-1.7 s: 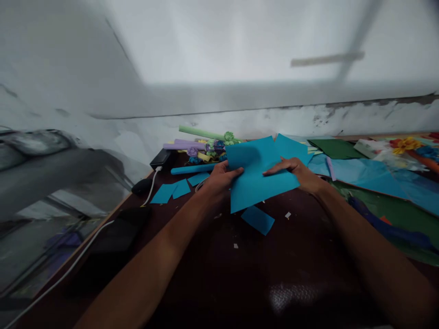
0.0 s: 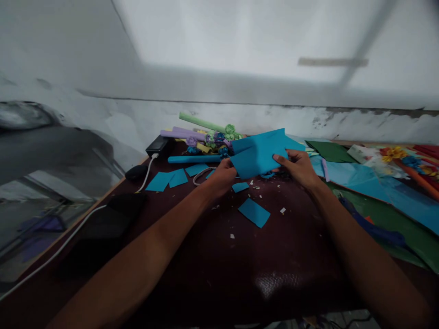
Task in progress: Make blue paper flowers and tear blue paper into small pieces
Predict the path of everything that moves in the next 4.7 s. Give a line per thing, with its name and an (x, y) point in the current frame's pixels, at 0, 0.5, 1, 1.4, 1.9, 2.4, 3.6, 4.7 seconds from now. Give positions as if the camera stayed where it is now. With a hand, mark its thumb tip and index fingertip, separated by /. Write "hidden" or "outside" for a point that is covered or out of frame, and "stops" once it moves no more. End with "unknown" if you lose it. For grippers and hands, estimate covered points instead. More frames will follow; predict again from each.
blue paper sheet: (259, 154) (259, 157) (260, 162) (261, 163) (263, 164) (262, 162) (260, 143) (263, 141)
right hand: (273, 156)/(283, 163) (273, 154)/(282, 145) (275, 154)/(289, 162) (275, 154)/(290, 163) (276, 154)/(289, 162) (278, 154)/(289, 161) (249, 173)/(258, 181) (251, 167)/(268, 181)

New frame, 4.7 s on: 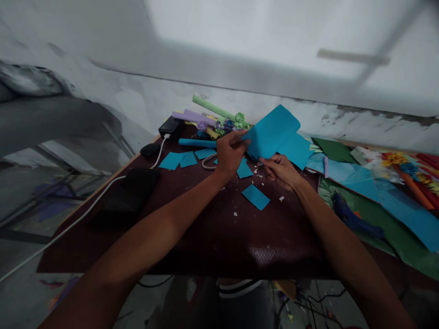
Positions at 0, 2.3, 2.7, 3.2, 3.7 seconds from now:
blue paper sheet: (272, 133) (268, 136) (271, 132) (271, 130) (277, 125)
right hand: (259, 156)/(271, 171) (282, 139)/(283, 157) (260, 155)/(270, 171) (257, 156)/(267, 168) (259, 154)/(270, 167)

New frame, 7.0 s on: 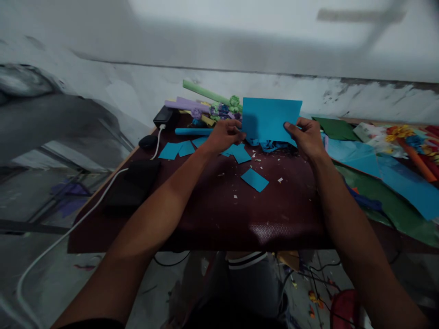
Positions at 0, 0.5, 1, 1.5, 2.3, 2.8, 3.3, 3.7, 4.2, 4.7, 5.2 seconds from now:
blue paper sheet: (271, 120) (272, 117) (271, 118) (260, 139) (256, 187) (256, 186) (256, 183) (256, 181) (255, 176) (256, 165) (237, 156)
left hand: (248, 136)/(241, 130) (246, 119)/(241, 121) (247, 129)/(239, 123) (242, 130)/(239, 125) (257, 166)/(261, 155) (257, 164)/(260, 150) unknown

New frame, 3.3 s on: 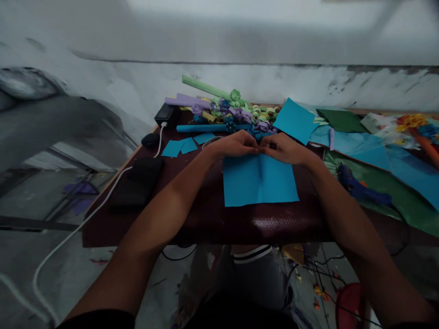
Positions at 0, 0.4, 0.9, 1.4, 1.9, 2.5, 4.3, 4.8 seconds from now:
blue paper sheet: (260, 179) (260, 176) (259, 171) (260, 161) (240, 152) (247, 136) (242, 128) (235, 120)
small blue paper piece: hidden hidden hidden hidden (274, 152) (278, 143) (276, 124) hidden
right hand: (260, 151)/(263, 154) (261, 148)/(264, 151) (264, 139)/(270, 142) (270, 130)/(279, 140) (275, 125)/(280, 134) (281, 121)/(286, 125) (279, 121)/(285, 129) unknown

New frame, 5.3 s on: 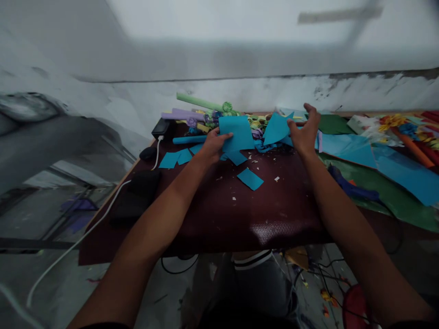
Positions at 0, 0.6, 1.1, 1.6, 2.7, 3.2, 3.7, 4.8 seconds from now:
blue paper sheet: (237, 133) (249, 139) (251, 131) (254, 136) (259, 140) (259, 140) (256, 130) (257, 130)
left hand: (235, 133)/(233, 128) (248, 139)/(246, 132) (249, 141)/(247, 134) unknown

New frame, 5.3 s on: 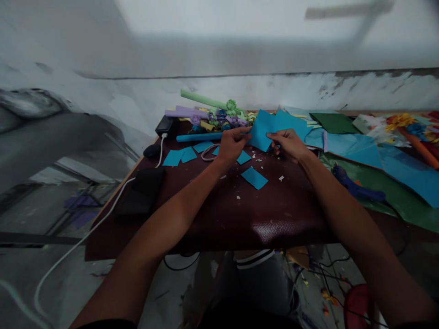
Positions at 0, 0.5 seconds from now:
right hand: (262, 133)/(273, 145) (269, 124)/(278, 138)

